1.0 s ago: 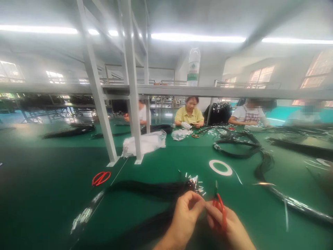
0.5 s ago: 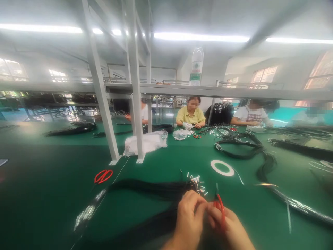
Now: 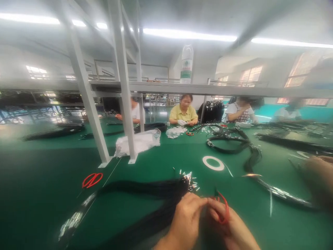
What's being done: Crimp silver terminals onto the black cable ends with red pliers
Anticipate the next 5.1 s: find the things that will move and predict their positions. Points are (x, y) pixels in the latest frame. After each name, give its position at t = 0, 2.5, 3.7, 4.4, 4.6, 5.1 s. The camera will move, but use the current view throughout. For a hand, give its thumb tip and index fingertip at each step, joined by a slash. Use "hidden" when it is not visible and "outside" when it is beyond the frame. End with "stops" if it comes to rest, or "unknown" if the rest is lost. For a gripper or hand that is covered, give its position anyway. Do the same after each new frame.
red-handled pliers: (223, 205) (242, 188) (208, 179) (206, 180) (206, 182) (203, 187)
bundle of black cables with silver tips: (178, 192) (183, 189) (186, 184) (185, 185) stops
left hand: (203, 206)/(212, 205) (183, 204)/(184, 203) (194, 187)/(199, 200) (195, 186)/(193, 201) (192, 186)/(192, 200) (191, 187)/(191, 199)
right hand: (208, 197)/(216, 220) (224, 180)/(224, 187) (196, 179)/(198, 191) (195, 182)/(200, 195) (194, 184)/(196, 195) (192, 193)/(194, 199)

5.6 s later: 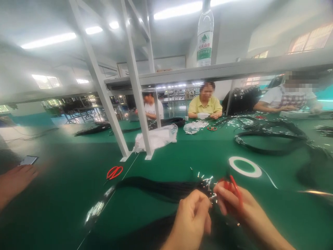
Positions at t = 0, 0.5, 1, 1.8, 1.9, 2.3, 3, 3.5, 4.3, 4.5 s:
red-handled pliers: (234, 190) (230, 193) (222, 198) (215, 209) (215, 209) (215, 210) (214, 211) (208, 213) (206, 213) (202, 217)
left hand: (209, 198)/(212, 212) (213, 201)/(213, 217) (199, 188)/(202, 197) (196, 189)/(199, 198) (196, 190)/(199, 197) (195, 188)/(199, 199) (198, 188)/(197, 201) (193, 191)/(189, 199) (203, 214)/(200, 227) (196, 222)/(192, 227)
right hand: (215, 185)/(219, 200) (210, 197)/(217, 206) (212, 192)/(211, 211) (202, 204)/(209, 225) (203, 204)/(210, 225) (201, 208)/(210, 226) (202, 212)/(210, 226) (201, 212)/(215, 223) (213, 211)/(211, 221) (206, 211)/(207, 225)

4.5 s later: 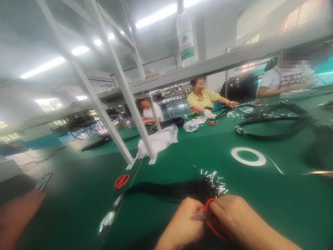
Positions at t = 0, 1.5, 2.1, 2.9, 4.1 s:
red-handled pliers: (210, 214) (222, 190) (216, 202) (216, 205) (217, 208)
left hand: (204, 220)/(200, 225) (207, 198)/(208, 209) (196, 184)/(197, 192) (198, 191)/(202, 198) (200, 190)/(202, 201)
right hand: (213, 208)/(215, 221) (209, 194)/(215, 202) (205, 206)/(209, 220) (204, 201)/(213, 222) (204, 209)/(216, 223)

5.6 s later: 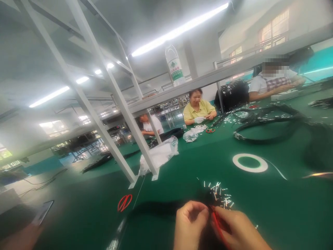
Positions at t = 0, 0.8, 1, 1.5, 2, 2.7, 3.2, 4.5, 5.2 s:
red-handled pliers: (216, 222) (221, 218) (221, 212) (222, 211) (221, 215) (222, 215) (224, 205) (228, 202) (224, 202)
left hand: (210, 209)/(208, 211) (207, 213)/(206, 214) (209, 217)/(207, 216) (208, 210)/(206, 213) (213, 220)/(209, 224) (208, 209)/(205, 217) (205, 206)/(207, 213) (209, 208)/(207, 208) (204, 204)/(202, 208)
right hand: (210, 221)/(218, 232) (205, 219)/(217, 228) (207, 220)/(217, 232) (208, 225)/(220, 236) (208, 233)/(215, 245) (204, 222)/(217, 234) (210, 213)/(223, 232) (211, 205)/(218, 214) (212, 213)/(216, 224)

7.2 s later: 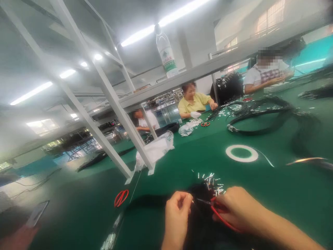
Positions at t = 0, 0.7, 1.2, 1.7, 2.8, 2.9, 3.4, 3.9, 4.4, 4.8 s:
red-handled pliers: (215, 208) (215, 211) (216, 211) (218, 212) (227, 186) (226, 187) (221, 194) stops
bundle of black cables with silver tips: (200, 192) (202, 193) (203, 193) (203, 194) (209, 193) (208, 193) (204, 195) stops
left hand: (191, 193)/(193, 202) (197, 196)/(197, 206) (199, 198)/(198, 209) (201, 201)/(200, 212) (200, 202)/(195, 204) (201, 203)/(195, 203) (198, 199)/(197, 197) (196, 202)/(196, 194) (198, 205)/(197, 199) (193, 201)/(194, 196)
right hand: (217, 212)/(223, 215) (215, 212)/(223, 216) (221, 207)/(229, 214) (224, 207)/(232, 215) (212, 181)/(221, 192) (211, 184)/(219, 195) (203, 202)/(215, 209) (204, 201)/(217, 209) (205, 199)/(217, 207) (206, 199)/(213, 207)

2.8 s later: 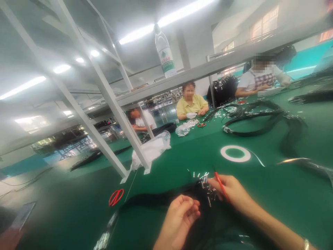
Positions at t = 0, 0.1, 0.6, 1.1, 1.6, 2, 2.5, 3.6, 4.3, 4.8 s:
red-handled pliers: (221, 185) (220, 185) (215, 193) (215, 193) (215, 192) (215, 192) (215, 193) (216, 194) (214, 198) (211, 201)
bundle of black cables with silver tips: (203, 192) (203, 192) (198, 193) (198, 192) (198, 192) (198, 193) (198, 193) (200, 193) (198, 196) (197, 193)
left hand: (195, 201)/(190, 202) (195, 201)/(189, 201) (193, 197)/(192, 196) (191, 200)/(191, 193) (193, 203)/(191, 198) (188, 199)/(189, 195) (184, 204)/(184, 194) (190, 203)/(191, 197) (192, 193)/(197, 198) (195, 202)/(197, 208)
right hand: (207, 180)/(215, 191) (206, 183)/(213, 193) (198, 200)/(209, 206) (198, 199)/(211, 207) (200, 198)/(211, 205) (200, 197)/(207, 205) (200, 198)/(211, 205) (200, 196)/(213, 205) (199, 209)/(212, 212) (202, 209)/(211, 211)

